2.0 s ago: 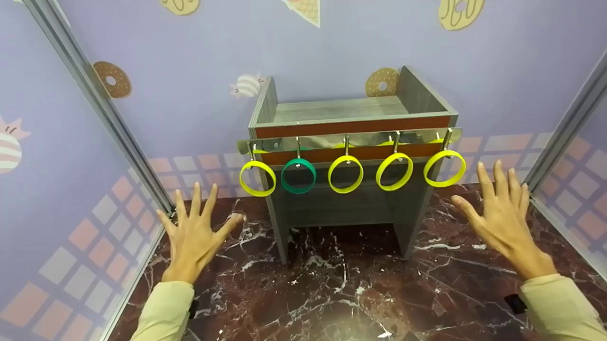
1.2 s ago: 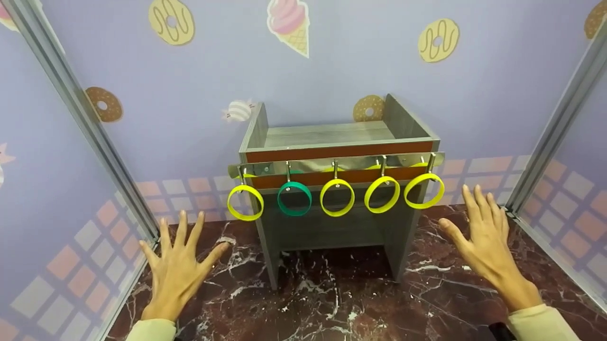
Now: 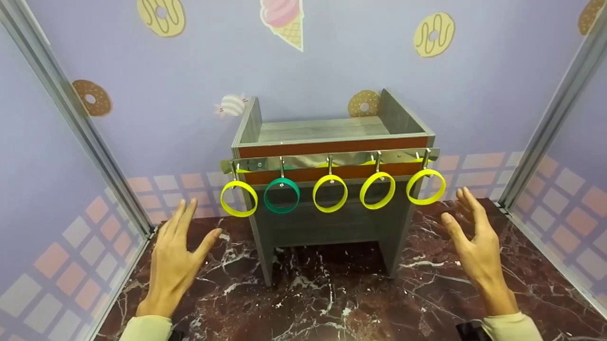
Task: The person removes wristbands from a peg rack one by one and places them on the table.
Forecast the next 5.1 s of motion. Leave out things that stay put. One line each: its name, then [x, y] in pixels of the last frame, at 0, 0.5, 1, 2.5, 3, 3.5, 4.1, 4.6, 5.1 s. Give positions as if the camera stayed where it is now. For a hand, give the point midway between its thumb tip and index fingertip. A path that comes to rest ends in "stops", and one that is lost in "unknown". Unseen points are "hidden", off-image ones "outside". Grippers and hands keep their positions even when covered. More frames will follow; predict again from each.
yellow wristband: [239, 199] [239, 199] [239, 199] [239, 199] [240, 197] [240, 193] [233, 199] [226, 226] [225, 246]
left hand: [203, 212] [204, 207] [208, 196] [217, 196] [220, 194] [218, 189] [208, 196] [202, 224] [204, 243]
right hand: [449, 199] [433, 209] [417, 219] [403, 228] stops

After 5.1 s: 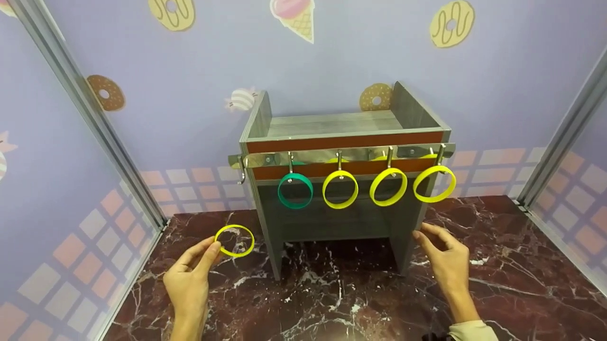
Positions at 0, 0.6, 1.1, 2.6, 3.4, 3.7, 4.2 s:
yellow wristband: [234, 241] [238, 257] [244, 273] [248, 284] stops
left hand: [214, 237] [218, 253] [229, 268] [234, 261] [262, 218] [263, 204] [274, 194]

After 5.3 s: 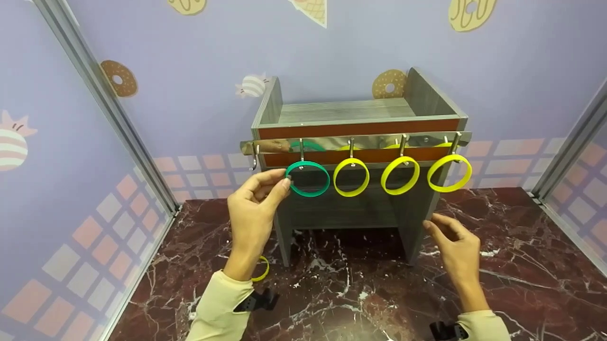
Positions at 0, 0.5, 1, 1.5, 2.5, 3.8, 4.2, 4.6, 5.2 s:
green wristband: [307, 179] [304, 178] [288, 188] [271, 199] [243, 226] [227, 250] [224, 259] [226, 264] [226, 266]
left hand: [284, 173] [280, 175] [264, 185] [247, 198] [223, 225] [210, 248] [208, 257] [209, 263] [209, 267]

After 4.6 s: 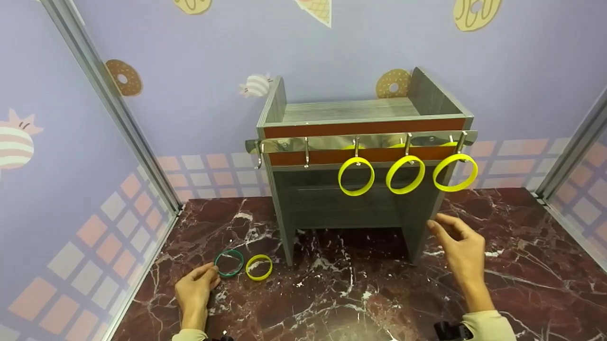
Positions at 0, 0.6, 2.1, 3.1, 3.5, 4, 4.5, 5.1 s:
left hand: [212, 262] [213, 266] [245, 208] [271, 208] [276, 211] stops
right hand: [428, 215] [429, 215] [428, 215] [428, 216] [429, 216] [429, 215] [437, 209] [459, 187]

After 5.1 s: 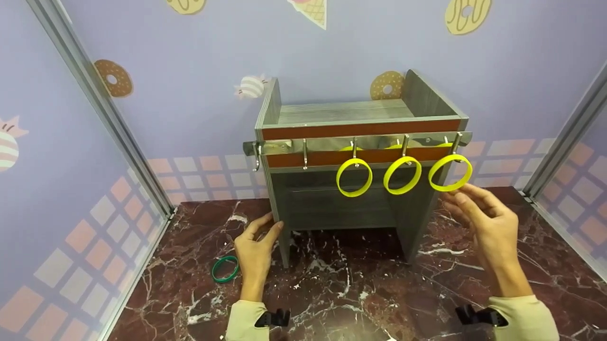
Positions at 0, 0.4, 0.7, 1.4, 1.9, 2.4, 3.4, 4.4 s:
yellow wristband: [451, 172] [451, 173] [452, 172] [467, 165] [486, 175] [486, 192] [455, 228] [433, 255]
right hand: [453, 187] [455, 179] [461, 174] [480, 167] [498, 177] [498, 194] [465, 227] [441, 248]

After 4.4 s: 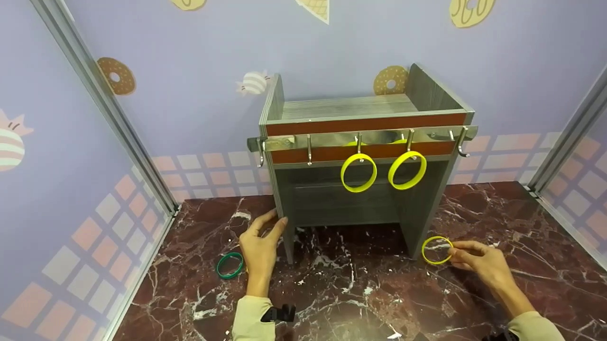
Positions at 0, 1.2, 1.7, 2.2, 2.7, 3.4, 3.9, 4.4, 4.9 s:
yellow wristband: [408, 170] [408, 170] [408, 170] [408, 170] [408, 170] [408, 170] [406, 171] [415, 163] [423, 168]
right hand: [446, 243] [450, 241] [445, 218] [433, 202] [418, 189] [414, 177] [417, 174] [428, 168] [438, 172]

